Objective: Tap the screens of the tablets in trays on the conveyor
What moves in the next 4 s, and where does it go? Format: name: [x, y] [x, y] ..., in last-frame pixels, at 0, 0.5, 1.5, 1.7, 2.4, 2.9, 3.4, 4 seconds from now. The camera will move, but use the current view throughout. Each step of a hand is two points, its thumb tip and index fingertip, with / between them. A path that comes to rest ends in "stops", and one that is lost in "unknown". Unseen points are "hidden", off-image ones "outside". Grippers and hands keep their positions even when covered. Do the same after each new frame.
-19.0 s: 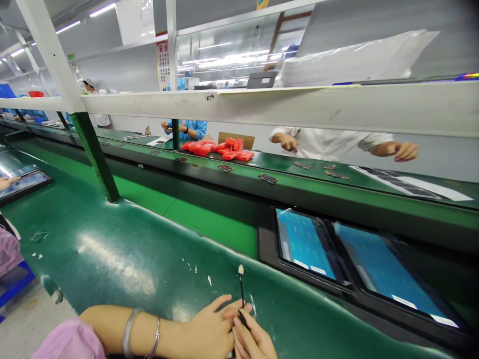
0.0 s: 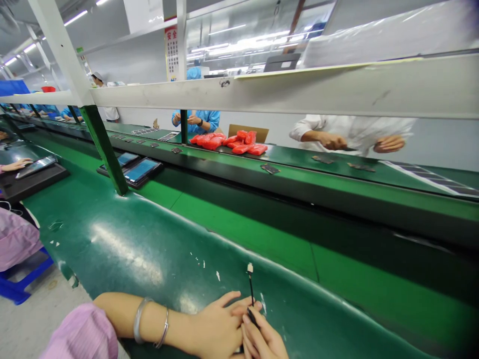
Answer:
black cable with white connector: [252, 299] [252, 300] [253, 300] [253, 301] [253, 301] [261, 302] stops
left hand: outside/[258, 323] outside/[259, 324] outside/[262, 322] outside/[260, 324] outside/[260, 324] [195, 226]/[198, 215] [166, 192]/[163, 187] [157, 191]/[155, 185]
right hand: [244, 314]/[234, 304] [244, 315]/[233, 303] [245, 316]/[234, 304] [245, 316]/[233, 304] [244, 315]/[232, 305] [252, 309]/[239, 306] [252, 310]/[236, 308] [249, 313]/[237, 310]

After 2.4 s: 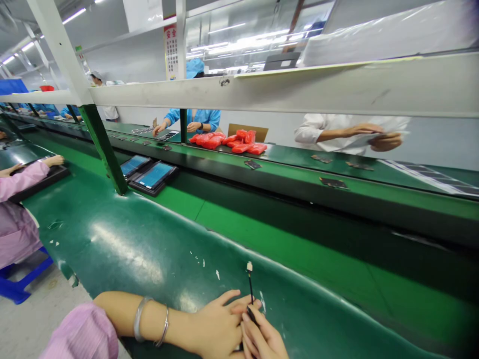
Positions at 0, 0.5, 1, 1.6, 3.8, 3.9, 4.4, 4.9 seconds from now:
left hand: outside/[260, 321] [195, 225]/[198, 214] [165, 191]/[162, 186] [157, 190]/[155, 184] [196, 198]/[199, 192] [204, 228]/[210, 220] [220, 293]/[235, 275] [198, 208]/[194, 198]
right hand: [244, 313]/[231, 303] [252, 307]/[239, 304] [251, 309]/[235, 306] [248, 311]/[236, 308] [253, 308]/[235, 309] [253, 308]/[235, 308] stops

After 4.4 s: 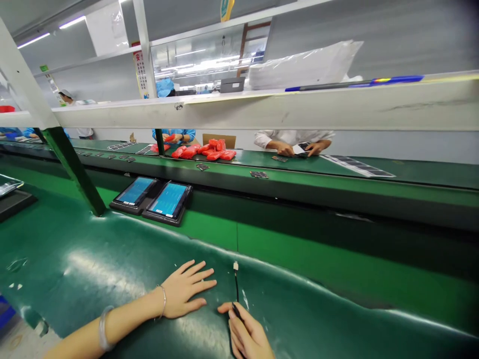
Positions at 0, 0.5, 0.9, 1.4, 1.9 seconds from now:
left hand: [204, 301]/[216, 279] [178, 218]/[174, 209] [182, 222]/[184, 213] [152, 207]/[151, 200] [156, 211]/[156, 204]

